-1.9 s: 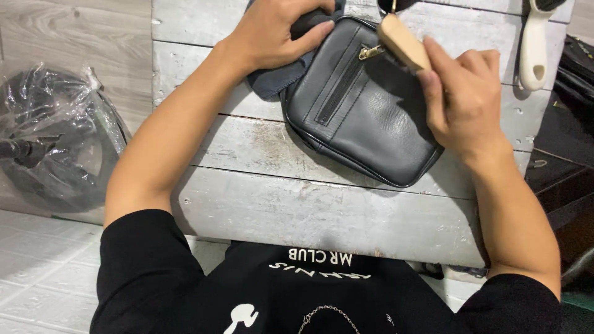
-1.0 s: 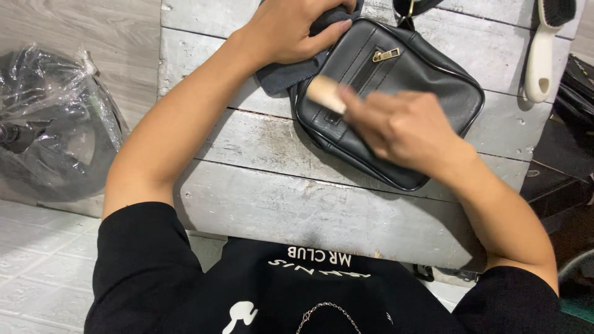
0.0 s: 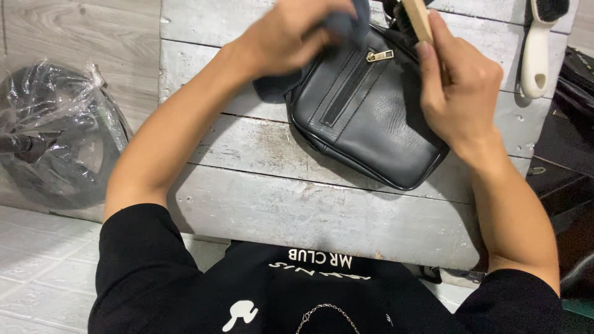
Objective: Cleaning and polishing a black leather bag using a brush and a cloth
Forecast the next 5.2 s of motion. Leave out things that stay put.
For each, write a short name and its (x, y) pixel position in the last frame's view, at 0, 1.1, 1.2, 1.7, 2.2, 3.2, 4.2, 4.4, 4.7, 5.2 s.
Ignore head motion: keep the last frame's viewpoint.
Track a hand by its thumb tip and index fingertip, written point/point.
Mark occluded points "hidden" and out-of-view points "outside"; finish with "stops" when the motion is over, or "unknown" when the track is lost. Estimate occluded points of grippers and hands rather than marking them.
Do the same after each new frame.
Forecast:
wooden brush: (419, 23) (421, 38) (420, 53) (364, 122) (405, 76) (379, 132) (434, 50) (433, 49) (444, 47) (448, 45)
dark blue-grey cloth: (316, 51) (312, 78) (292, 88) (292, 87) (299, 88) (300, 87) (355, 53) (360, 54) (333, 95) (380, 56)
left hand: (338, 43)/(356, 43) (346, 79)/(338, 56) (346, 77)/(338, 55) (348, 73)/(340, 54) (347, 75)/(339, 54) (348, 75)/(340, 55) (390, 114)/(383, 101) (387, 103)/(384, 94) (412, 136)/(405, 124) (425, 103)/(419, 103)
right hand: (425, 47)/(431, 16) (428, 60)/(440, 21) (435, 84)/(435, 48) (391, 133)/(375, 114) (417, 100)/(405, 88) (408, 146)/(392, 128) (441, 71)/(454, 47) (441, 69)/(453, 46) (454, 64)/(463, 42) (458, 62)/(461, 44)

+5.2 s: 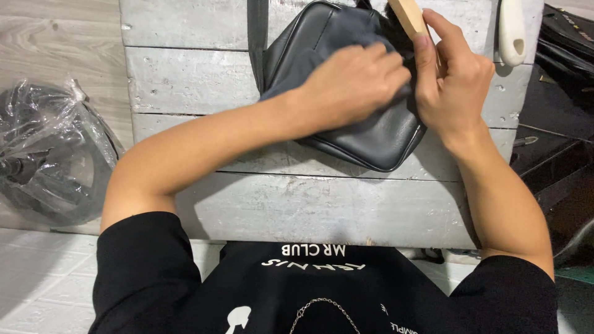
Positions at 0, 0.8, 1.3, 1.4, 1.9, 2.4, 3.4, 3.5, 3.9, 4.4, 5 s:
wooden brush: (410, 20) (408, 24) (405, 26) (407, 23) (401, 27) (380, 70) (364, 64) (362, 53) (391, 52) (355, 118) (392, 64)
dark blue-grey cloth: (343, 39) (336, 33) (338, 37) (333, 35) (312, 46) (296, 50) (289, 52) (276, 53) (277, 54) stops
black leather bag: (348, 88) (348, 88) (348, 88) (348, 88) (348, 88) (353, 88) (348, 82) (343, 75) stops
left hand: (395, 83)/(389, 84) (399, 71)/(392, 74) (368, 96)/(363, 83) (385, 84)/(377, 80) (323, 76)/(324, 58) (320, 49)/(314, 30) (313, 44)/(309, 24) (306, 36)/(303, 17) stops
right hand: (422, 37)/(424, 18) (428, 37)/(424, 18) (422, 39)/(421, 18) (422, 40)/(421, 18) (419, 47)/(417, 27) (385, 99)/(388, 68) (377, 83)/(380, 56) (376, 74)/(381, 45) (400, 76)/(401, 54) (383, 126)/(374, 99) (399, 88)/(402, 63)

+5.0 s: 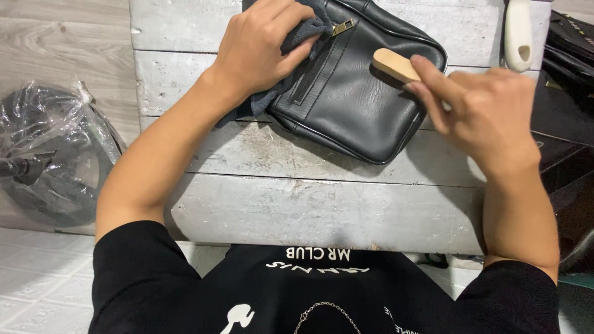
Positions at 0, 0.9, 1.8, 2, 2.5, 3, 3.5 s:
wooden brush: (399, 68) (417, 28) (376, 131) (411, 73) (385, 125) (432, 23) (428, 26)
dark blue-grey cloth: (286, 60) (299, 66) (333, 48) (335, 46) (338, 46) (382, 29) (378, 29)
left hand: (313, 36)/(308, 20) (366, 98)/(360, 98) (344, 63)/(338, 42) (346, 63)/(339, 43) (348, 65)/(344, 45) (405, 71)/(401, 68) (409, 79)/(407, 67)
right hand: (406, 92)/(409, 67) (430, 53)/(437, 23) (405, 139)/(392, 108) (426, 107)/(426, 98) (418, 132)/(405, 112) (436, 43)/(443, 11) (433, 45)/(443, 10)

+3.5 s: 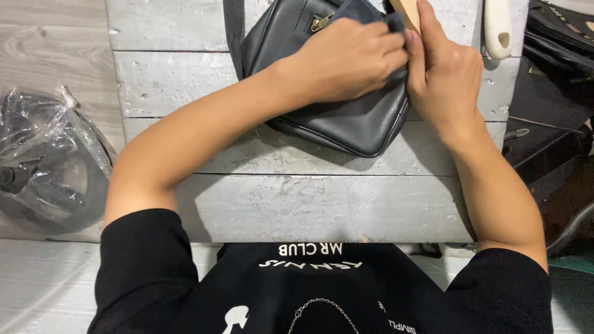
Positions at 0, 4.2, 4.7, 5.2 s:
wooden brush: (407, 16) (372, 40) (365, 42) (421, 14)
dark blue-grey cloth: (357, 20) hidden hidden (294, 41)
right hand: (413, 34)/outside (385, 57)/(384, 39) (376, 59)/(374, 39) (428, 38)/(439, 1)

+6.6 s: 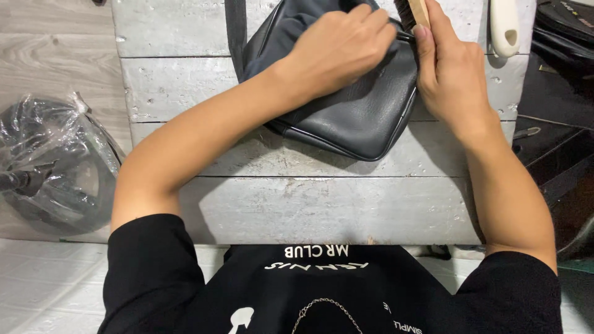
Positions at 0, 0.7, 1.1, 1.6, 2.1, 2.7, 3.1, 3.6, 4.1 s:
dark blue-grey cloth: (311, 32) (298, 88) (333, 87) (316, 104) (303, 93) (343, 49) (298, 74) (297, 79) (313, 73)
left hand: (377, 37)/(373, 41) (306, 150)/(309, 134) (380, 129)/(371, 136) (376, 57)/(369, 63) (352, 44)/(350, 53) (399, 59)/(397, 61) (333, 43)/(331, 52) (344, 42)/(340, 51) (365, 53)/(361, 51)
right hand: (422, 30)/outside (418, 27)/(424, 40) (416, 26)/(417, 35) (417, 29)/(414, 20) (418, 29)/(423, 39) (418, 31)/(416, 26) (417, 32)/(417, 26) (418, 30)/(419, 33) (417, 28)/outside

